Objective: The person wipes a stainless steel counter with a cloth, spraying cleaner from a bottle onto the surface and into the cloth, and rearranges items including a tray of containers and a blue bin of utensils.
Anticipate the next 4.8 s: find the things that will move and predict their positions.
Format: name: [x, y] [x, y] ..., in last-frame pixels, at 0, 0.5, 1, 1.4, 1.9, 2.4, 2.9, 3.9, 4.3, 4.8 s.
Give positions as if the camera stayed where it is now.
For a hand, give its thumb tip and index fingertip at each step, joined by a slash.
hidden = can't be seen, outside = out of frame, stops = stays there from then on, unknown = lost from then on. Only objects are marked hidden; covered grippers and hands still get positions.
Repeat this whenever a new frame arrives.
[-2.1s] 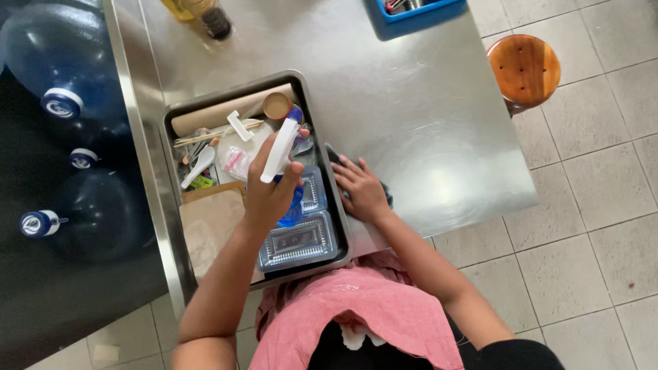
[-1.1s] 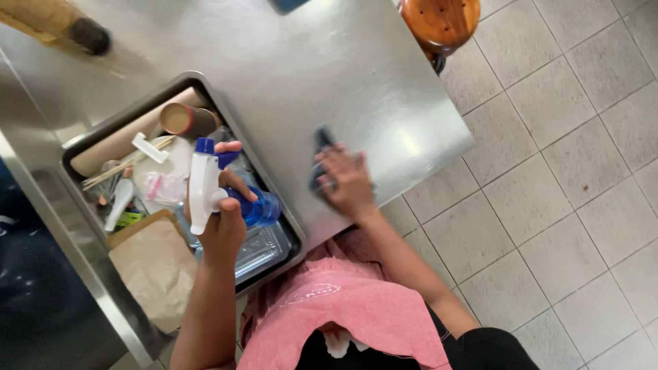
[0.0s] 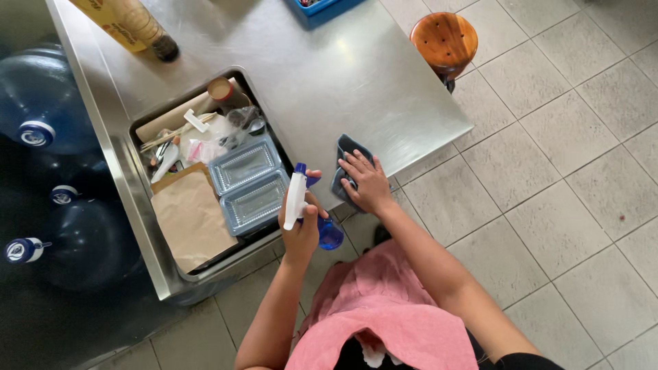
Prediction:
blue spray bottle with white trigger head: [311, 211] [387, 166] [419, 122] [395, 110] [386, 107] [374, 119] [382, 120] [458, 170] [493, 189] [491, 187]
dark grey-blue cloth: [353, 172] [460, 124] [499, 77] [476, 51] [392, 3] outside outside [397, 72] [412, 140] [485, 120]
left hand: [312, 208]/[309, 176] [396, 153]/[376, 136] [423, 98]/[403, 94] [391, 92]/[380, 89] [388, 94]/[368, 89] [373, 104]/[358, 107] [382, 104]/[370, 107] [438, 160]/[437, 166] [477, 183]/[482, 189] [473, 179]/[479, 200]
right hand: [342, 182]/[339, 161] [404, 147]/[401, 127] [424, 123]/[417, 104] [431, 106]/[424, 77] [362, 119]/[339, 111] [292, 43]/[277, 31] [340, 32]/[327, 16] [329, 149]/[301, 137] [350, 196]/[325, 202] [405, 180]/[384, 191]

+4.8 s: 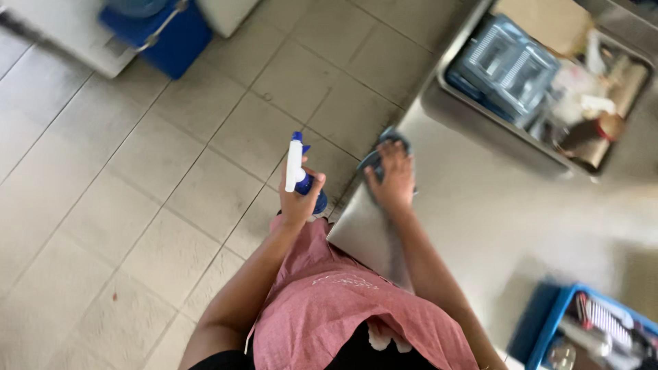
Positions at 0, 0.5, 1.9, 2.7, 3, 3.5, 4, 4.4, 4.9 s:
blue spray bottle with white trigger head: [303, 179] [370, 183] [450, 262] [429, 239] [418, 224] [403, 221] [407, 215] [449, 254] [559, 333]
dark grey-blue cloth: [386, 164] [536, 285] outside [514, 342] [510, 302] [510, 302] [489, 287] [555, 353] outside
blue bin of utensils: [596, 334] [596, 334] outside [549, 266] [546, 239] [550, 222] [529, 219] stops
left hand: [324, 175]/[307, 161] [396, 191]/[391, 162] [470, 276]/[468, 264] [447, 251]/[445, 243] [437, 234]/[434, 227] [422, 229]/[419, 220] [428, 228]/[427, 220] [467, 271]/[465, 261] [583, 357]/[568, 333]
right hand: [367, 168]/[382, 144] [478, 248]/[505, 246] outside [477, 288]/[487, 295] [474, 257]/[486, 266] [479, 234]/[508, 244] [427, 248]/[452, 237] [517, 314]/[544, 314] [618, 309]/[644, 305]

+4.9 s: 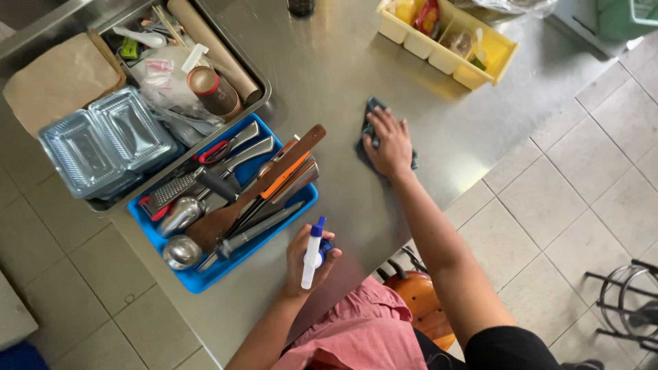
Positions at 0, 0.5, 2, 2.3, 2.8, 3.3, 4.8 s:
blue spray bottle with white trigger head: [317, 253] [333, 241] [440, 123] [458, 112] [468, 96] [466, 106] [354, 78]
dark grey-blue cloth: [380, 139] [364, 150] [528, 99] [551, 58] [545, 61] [545, 61] hidden
yellow divided condiment box: [446, 39] [446, 39] [446, 39] [446, 39] [459, 26] [446, 32] [446, 32]
left hand: [341, 248]/[328, 235] [357, 238]/[339, 226] [455, 117]/[446, 111] [477, 107]/[467, 100] [483, 95]/[473, 90] [488, 129]/[463, 92] [361, 88]/[340, 72]
right hand: [366, 137]/[369, 114] [349, 157]/[349, 135] [511, 102]/[513, 83] [539, 49]/[543, 35] [524, 54]/[528, 40] [518, 57]/[531, 35] outside

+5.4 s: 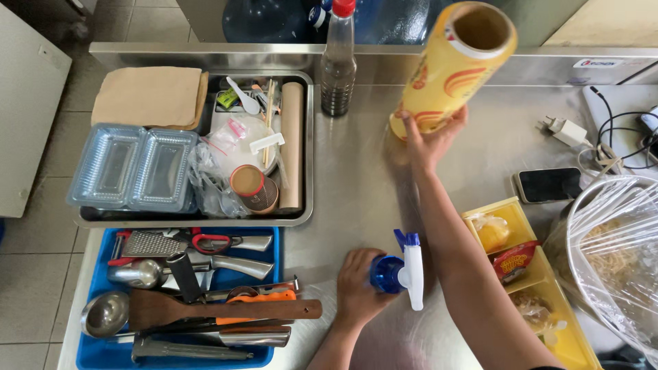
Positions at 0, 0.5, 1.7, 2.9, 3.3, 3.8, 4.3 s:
blue spray bottle with white trigger head: [397, 272] [396, 270] [397, 306] outside [353, 353] [355, 338] [357, 327]
dark grey-blue cloth: hidden hidden outside [381, 264] [351, 171] [382, 163] [396, 145]
yellow roll of plastic wrap: [450, 72] [393, 56] [383, 97] stops
left hand: [399, 287]/[384, 257] [399, 283]/[384, 253] [420, 291]/[400, 265] outside [381, 356]/[369, 313] [380, 330]/[370, 305] [382, 323]/[371, 296]
right hand: [408, 113]/[465, 103] [358, 98]/[411, 74] outside [361, 270]/[378, 241] [331, 172]/[333, 150] [365, 167]/[373, 143] [381, 136]/[397, 119]

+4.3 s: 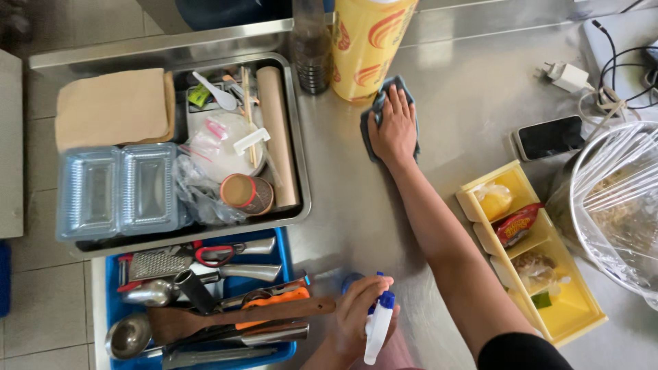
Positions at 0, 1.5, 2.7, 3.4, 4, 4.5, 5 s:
blue spray bottle with white trigger head: [372, 317] [380, 344] outside outside outside outside outside
dark grey-blue cloth: [389, 121] [332, 145] [432, 230] [445, 334] stops
yellow divided condiment box: [531, 254] [531, 254] [531, 254] [531, 254] [461, 220] [393, 168] [360, 180]
left hand: [395, 308]/[382, 286] [396, 334]/[394, 310] [371, 369]/[368, 350] [363, 367]/[357, 344] outside/[366, 358] outside/[369, 350] outside/[371, 355]
right hand: [372, 114]/[387, 92] [311, 156]/[309, 125] [420, 226]/[437, 206] [489, 337]/[507, 332] [456, 288]/[460, 276] [385, 227]/[389, 213] [354, 234]/[358, 221]

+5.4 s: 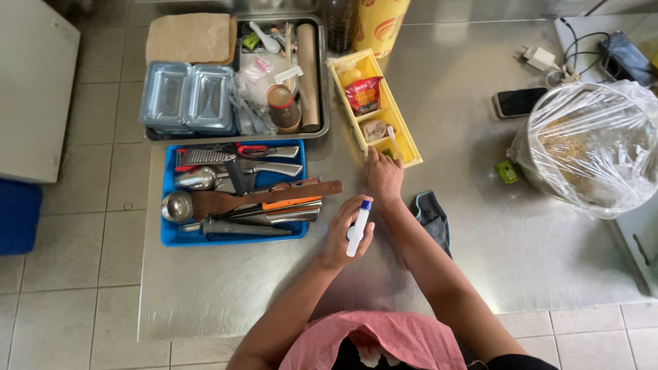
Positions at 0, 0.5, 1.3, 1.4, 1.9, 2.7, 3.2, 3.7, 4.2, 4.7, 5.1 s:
blue spray bottle with white trigger head: [357, 229] [354, 231] [363, 234] [366, 232] [363, 227] [488, 267] [513, 280] [493, 272] [386, 264] [341, 268] [337, 267]
yellow divided condiment box: [374, 111] [428, 92] [403, 99] [398, 101] [353, 99] [354, 107] stops
green divided spice box: outside outside outside outside outside outside outside outside [611, 178] [425, 135] [401, 110]
left hand: [371, 223]/[366, 202] [372, 223]/[367, 211] [377, 223]/[373, 200] [379, 222]/[376, 199] [380, 219]/[377, 203] [499, 261]/[513, 243] [520, 274]/[542, 257] [505, 267]/[523, 248] [396, 256]/[404, 235] [352, 255]/[352, 240] [351, 255]/[350, 239]
right hand: [368, 160]/[371, 150] [408, 135]/[410, 134] [388, 148]/[391, 140] [382, 151]/[387, 141] [331, 154]/[335, 136] [617, 284]/[631, 282] outside/[657, 278] outside [601, 261]/[610, 236] [437, 181]/[442, 167] [421, 182]/[453, 171]

